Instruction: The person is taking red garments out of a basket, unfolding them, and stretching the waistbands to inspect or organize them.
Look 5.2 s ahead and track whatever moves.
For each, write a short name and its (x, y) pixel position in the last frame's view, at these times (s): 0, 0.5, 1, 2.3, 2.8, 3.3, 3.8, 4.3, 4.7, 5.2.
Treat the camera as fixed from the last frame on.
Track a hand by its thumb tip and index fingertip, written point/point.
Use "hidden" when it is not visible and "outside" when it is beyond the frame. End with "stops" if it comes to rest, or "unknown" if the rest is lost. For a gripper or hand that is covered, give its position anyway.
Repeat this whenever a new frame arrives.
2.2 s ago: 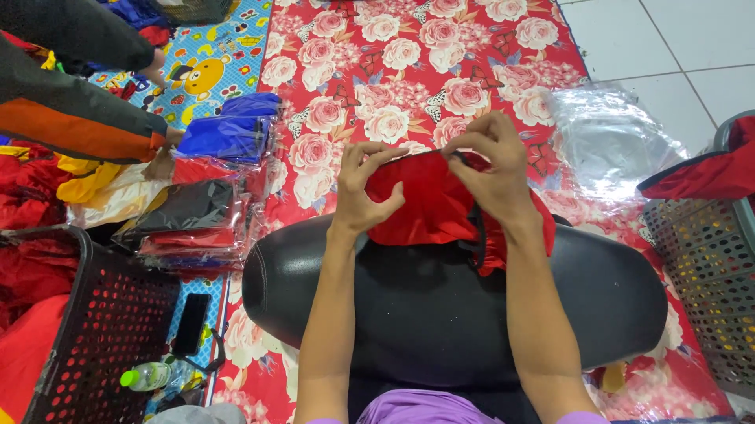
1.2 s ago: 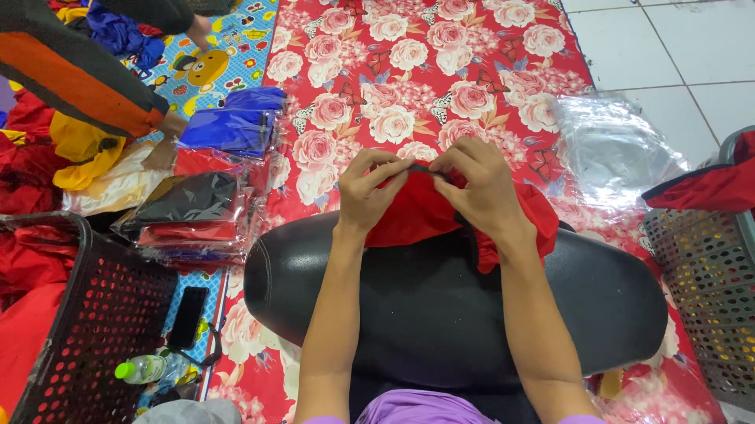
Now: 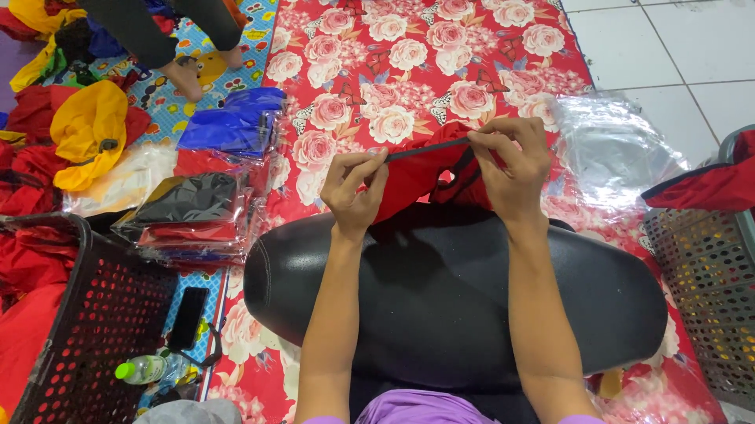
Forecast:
red garment with black elastic trim: (429, 171) (439, 162) (444, 180) (457, 178) (467, 177) (449, 245) (466, 265) (447, 295) (468, 319) (438, 295)
left hand: (380, 153)/(386, 150) (362, 149)/(368, 145) (413, 162)/(418, 163) (387, 162)/(395, 153) (335, 177)/(343, 159) (323, 175)/(324, 165) (372, 207)/(383, 193) (380, 238)/(388, 229) (383, 233)/(381, 244) (376, 237)/(376, 233)
right hand: (475, 130)/(471, 135) (519, 117)/(517, 122) (468, 150)/(467, 155) (433, 171)/(427, 159) (543, 183)/(558, 177) (560, 234)/(573, 222) (533, 207)/(538, 173) (427, 283)/(415, 237) (338, 252)/(197, 235) (407, 255)/(368, 224)

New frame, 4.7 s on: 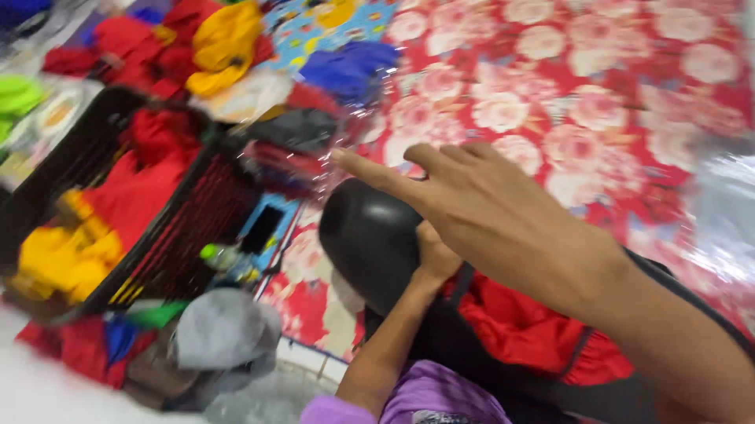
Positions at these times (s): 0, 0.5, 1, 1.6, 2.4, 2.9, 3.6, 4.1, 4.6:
red garment with black elastic trim: (531, 327) (510, 293) (522, 284) (535, 293) (521, 307) (521, 310) stops
left hand: (471, 217)/(465, 227) (465, 218)/(466, 214) (480, 229)/(484, 223) (477, 229)/(482, 236) (503, 269)/(508, 248) (508, 277)/(508, 273) (502, 292)/(503, 283) (476, 275)/(501, 276) (507, 273)/(501, 274)
right hand: (449, 214)/(348, 155) (496, 243)/(468, 201) (544, 242)/(538, 234) (599, 255)/(588, 251) (523, 274)/(524, 264) (513, 291)/(510, 277) (515, 289)/(506, 303) (563, 289)/(562, 279) (555, 288)/(560, 287)

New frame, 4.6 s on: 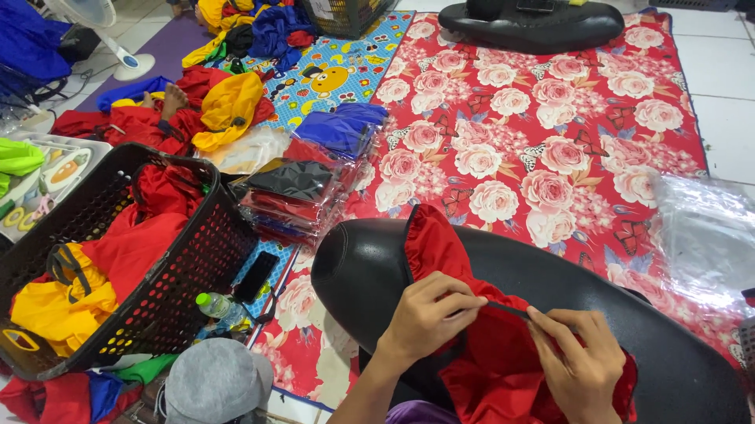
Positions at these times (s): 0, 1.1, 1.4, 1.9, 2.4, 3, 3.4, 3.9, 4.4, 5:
red garment with black elastic trim: (501, 339) (495, 337) (488, 328) (473, 324) (465, 322) (476, 315) (472, 311) (461, 308) stops
left hand: (483, 300)/(478, 302) (406, 293)/(406, 299) (416, 282)/(415, 282) (448, 310)/(443, 316) (400, 279)/(395, 295) (394, 260)/(387, 276) (421, 283)/(423, 277) (455, 304)/(458, 272) (444, 279)/(446, 270) (438, 283)/(446, 276)
right hand: (530, 315)/(534, 313) (615, 349)/(595, 354) (612, 317)/(603, 326) (511, 329)/(529, 287) (485, 319)/(483, 300) (571, 297)/(567, 294) (518, 288)/(509, 283) (500, 290)/(497, 295) (527, 289)/(525, 296) (542, 296)/(535, 300)

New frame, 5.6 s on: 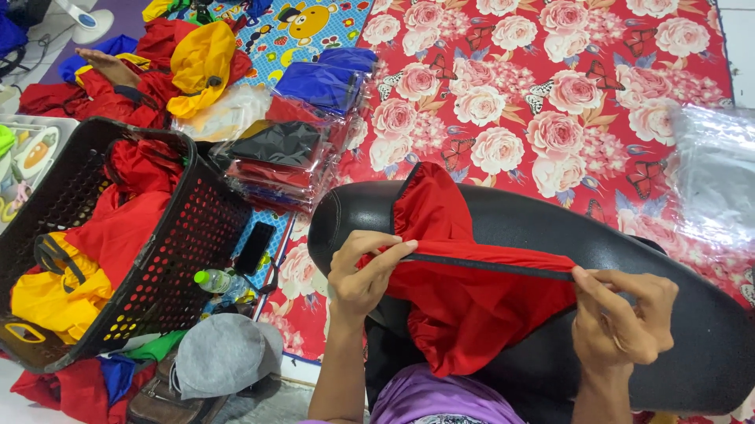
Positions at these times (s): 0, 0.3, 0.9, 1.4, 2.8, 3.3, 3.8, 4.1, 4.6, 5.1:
red garment with black elastic trim: (466, 280) (464, 281) (470, 279) (468, 274) (489, 267) (485, 275) (477, 275) (482, 274) (503, 277) (499, 274)
left hand: (400, 244)/(409, 241) (444, 268)/(448, 247) (436, 248)/(440, 255) (415, 239)/(429, 237) (440, 236)/(438, 240) (421, 242)/(420, 245) (457, 260)/(459, 266) (467, 269)/(464, 266) (484, 293)/(503, 248) (498, 268)/(505, 268)
right hand: (583, 267)/(580, 274) (523, 277)/(524, 266) (561, 261)/(553, 278) (538, 258)/(539, 257) (606, 280)/(576, 256) (633, 288)/(598, 273) (570, 277)/(567, 276) (567, 274)/(567, 264) (577, 272)/(584, 277) (554, 287)/(557, 280)

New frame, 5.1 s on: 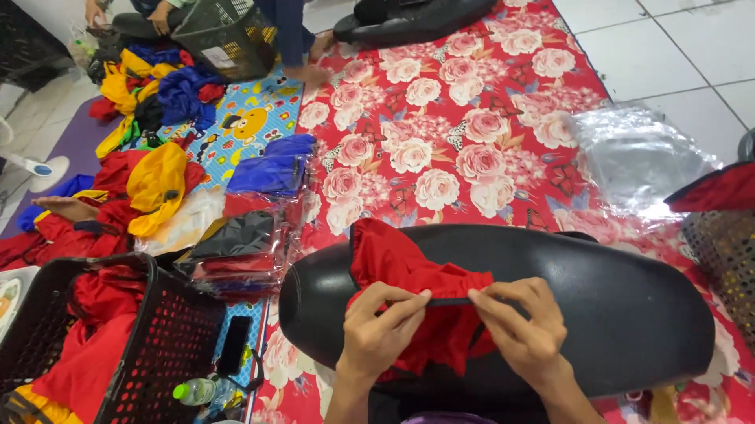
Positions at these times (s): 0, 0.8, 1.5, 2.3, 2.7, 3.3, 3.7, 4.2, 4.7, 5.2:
red garment with black elastic trim: (427, 300) (459, 280) (460, 276) (454, 282) (454, 273) (432, 291) (441, 288) (446, 278) (438, 284) (446, 278)
left hand: (425, 295)/(427, 294) (372, 285)/(371, 288) (414, 303)/(418, 297) (385, 294)/(402, 283) (436, 304)/(438, 293) (394, 292)/(389, 289) (387, 284)/(380, 286) (370, 281)/(365, 279) (375, 280)/(368, 278) (401, 284)/(397, 276)
right hand: (479, 298)/(474, 291) (536, 274)/(534, 272) (493, 296)/(490, 291) (494, 292)/(500, 291) (465, 304)/(468, 302) (489, 273)/(488, 277) (522, 266)/(524, 276) (542, 255)/(542, 270) (516, 250)/(516, 257) (512, 253)/(513, 263)

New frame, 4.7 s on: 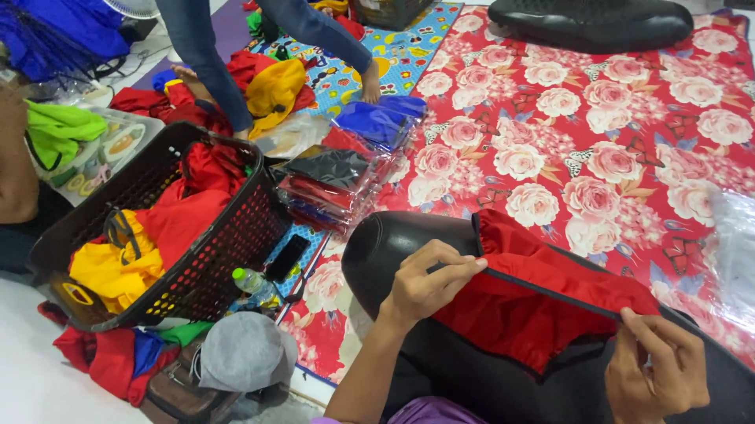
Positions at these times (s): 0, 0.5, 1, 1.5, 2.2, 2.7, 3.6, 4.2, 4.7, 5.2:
red garment with black elastic trim: (537, 297) (541, 295) (539, 306) (535, 304) (533, 303) (568, 307) (547, 319) (539, 315) (560, 315) (530, 328)
left hand: (477, 265)/(479, 259) (499, 280)/(503, 271) (493, 289)/(500, 294) (492, 281)/(501, 281) (535, 307)/(540, 304) (537, 315)/(543, 309) (522, 283)/(524, 278) (513, 279)/(515, 275) (489, 279)/(496, 283) (453, 282)/(454, 282)
right hand: (631, 302)/(632, 309) (618, 303)/(616, 313) (608, 334)/(598, 325) (589, 326)/(591, 316) (576, 316)/(582, 324) (642, 336)/(641, 322) (550, 348)/(575, 360) (575, 340)/(576, 326) (597, 333)/(594, 326) unknown

